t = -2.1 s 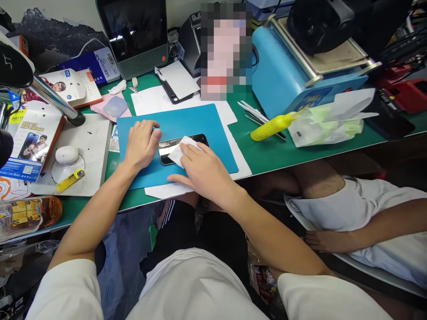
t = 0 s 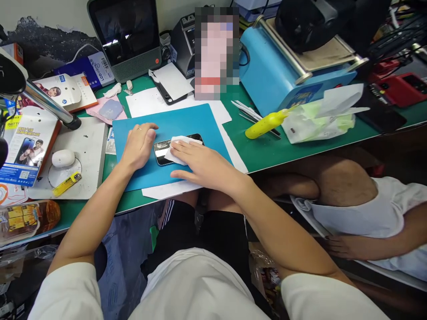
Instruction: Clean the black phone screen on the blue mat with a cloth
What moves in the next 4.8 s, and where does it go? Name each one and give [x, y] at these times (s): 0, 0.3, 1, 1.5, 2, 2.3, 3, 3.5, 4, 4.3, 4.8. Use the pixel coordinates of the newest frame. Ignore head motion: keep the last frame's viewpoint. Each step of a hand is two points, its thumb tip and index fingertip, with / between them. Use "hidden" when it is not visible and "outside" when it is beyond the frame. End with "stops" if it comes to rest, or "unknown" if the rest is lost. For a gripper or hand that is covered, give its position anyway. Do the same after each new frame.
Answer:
white cleaning cloth: [180, 148] [167, 149] [169, 158] [169, 156] [166, 154] [169, 156] [164, 148] [171, 148] [170, 150] [168, 153] [200, 148]
right hand: [170, 174]/[168, 151] [160, 173]/[159, 152] [162, 180]/[158, 158] [163, 181]/[157, 158] [162, 181]/[158, 156] [160, 186]/[158, 158] [156, 174]/[156, 152] [157, 172]/[157, 151] [155, 177]/[157, 152] [150, 187]/[155, 154] [174, 184]/[187, 147]

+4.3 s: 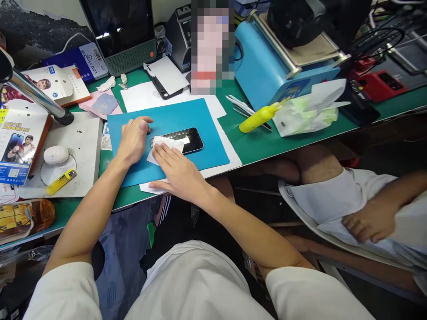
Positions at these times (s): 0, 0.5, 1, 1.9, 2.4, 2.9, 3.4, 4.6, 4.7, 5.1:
white cleaning cloth: [165, 148] [196, 142] [170, 145] [188, 137] [182, 135] [182, 140] [183, 142] [175, 141] stops
left hand: [142, 119]/[155, 123] [146, 120]/[156, 125] [144, 120]/[155, 124] [155, 128]/[159, 128] [152, 126]/[160, 128] stops
right hand: [148, 182]/[151, 150] [172, 178]/[183, 142] [147, 185]/[157, 147] [170, 165]/[172, 141] [168, 162]/[169, 140] [168, 163]/[167, 142] [168, 163]/[166, 144] [164, 162]/[162, 147] stops

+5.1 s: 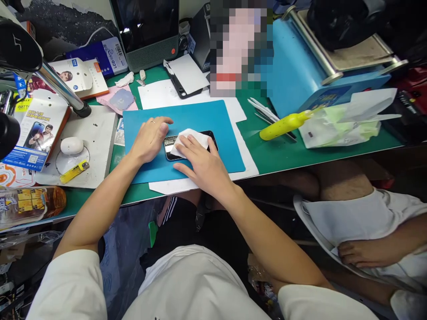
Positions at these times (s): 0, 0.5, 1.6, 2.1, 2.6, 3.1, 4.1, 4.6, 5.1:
white cleaning cloth: [189, 140] [195, 145] [199, 138] [195, 135] [177, 135] [207, 139] [191, 140] [179, 141] [212, 146]
left hand: [166, 124]/[175, 124] [170, 126]/[176, 126] [167, 136]/[174, 134] [163, 127]/[172, 124] [170, 134]/[174, 127] [188, 161]/[189, 134] [176, 129]/[178, 122] [173, 127]/[176, 123] [169, 131]/[170, 126]
right hand: [176, 164]/[175, 148] [179, 166]/[177, 148] [179, 164]/[185, 134] [174, 164]/[177, 133] [153, 171]/[159, 136] [182, 170]/[188, 139] [159, 179]/[177, 141] [152, 181]/[161, 142] [194, 178]/[198, 146]

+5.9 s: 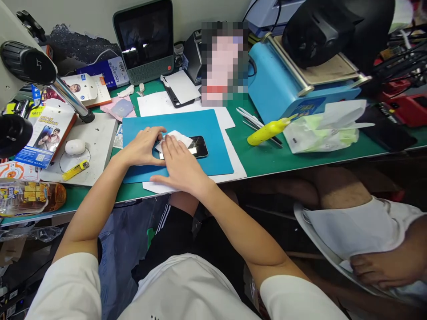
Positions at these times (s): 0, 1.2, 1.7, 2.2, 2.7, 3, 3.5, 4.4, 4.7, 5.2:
white cleaning cloth: [177, 140] [174, 146] [173, 142] [200, 138] [176, 150] [178, 144] [179, 145] [180, 146] hidden hidden
left hand: [165, 163]/[167, 134] [161, 159]/[169, 134] [166, 160]/[169, 132] [168, 163]/[171, 132] [168, 163]/[172, 133] [165, 162]/[169, 134] [167, 159]/[167, 140] [146, 128]/[149, 124] [151, 130]/[153, 126] [143, 127]/[146, 124]
right hand: [147, 176]/[163, 141] [148, 174]/[155, 148] [153, 169]/[161, 142] [174, 165]/[187, 137] [170, 166]/[165, 139] [150, 149]/[163, 123] [169, 140]/[178, 121] [152, 153]/[160, 127] [166, 159]/[172, 125] [145, 159]/[148, 123]

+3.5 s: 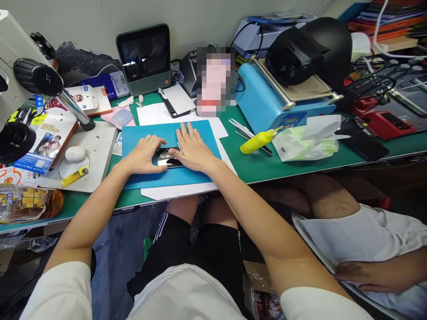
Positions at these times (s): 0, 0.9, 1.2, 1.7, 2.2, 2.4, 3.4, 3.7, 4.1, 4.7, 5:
white cleaning cloth: [176, 153] [178, 154] hidden hidden hidden hidden hidden [166, 158] [173, 162] [171, 161] [171, 155]
left hand: [165, 166]/[165, 147] [145, 136]/[147, 133] [149, 138]/[151, 134] [142, 135]/[145, 133] [148, 137]/[152, 132] [143, 137]/[149, 127] [137, 132]/[144, 125] [142, 133]/[147, 129] [145, 133]/[151, 133] stops
right hand: [167, 148]/[175, 130] [151, 160]/[158, 135] [164, 166]/[170, 134] [144, 166]/[147, 132] [156, 174]/[154, 137] [140, 170]/[139, 136] [139, 166]/[141, 133] [161, 154]/[153, 138] [161, 182]/[165, 164] [159, 185]/[162, 160] [161, 181]/[163, 155]

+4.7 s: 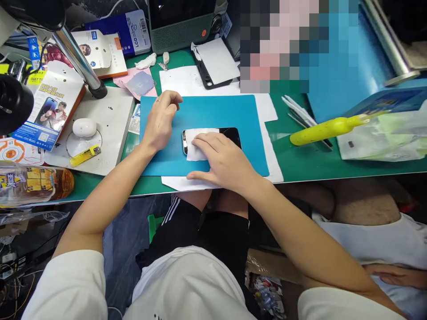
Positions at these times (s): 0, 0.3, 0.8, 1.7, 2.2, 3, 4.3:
white cleaning cloth: [199, 144] [199, 136] [197, 140] [230, 131] [238, 133] [238, 130] [214, 137]
left hand: [174, 102]/[180, 107] [174, 100]/[179, 107] [178, 106]/[182, 107] [192, 152]/[197, 124] [190, 152]/[189, 127] [191, 150]/[187, 129] [199, 142]/[200, 136]
right hand: [181, 173]/[185, 142] [184, 168]/[187, 136] [177, 171]/[183, 137] [205, 157]/[218, 131] [208, 158]/[223, 130] [210, 156]/[221, 129] [224, 192]/[218, 175]

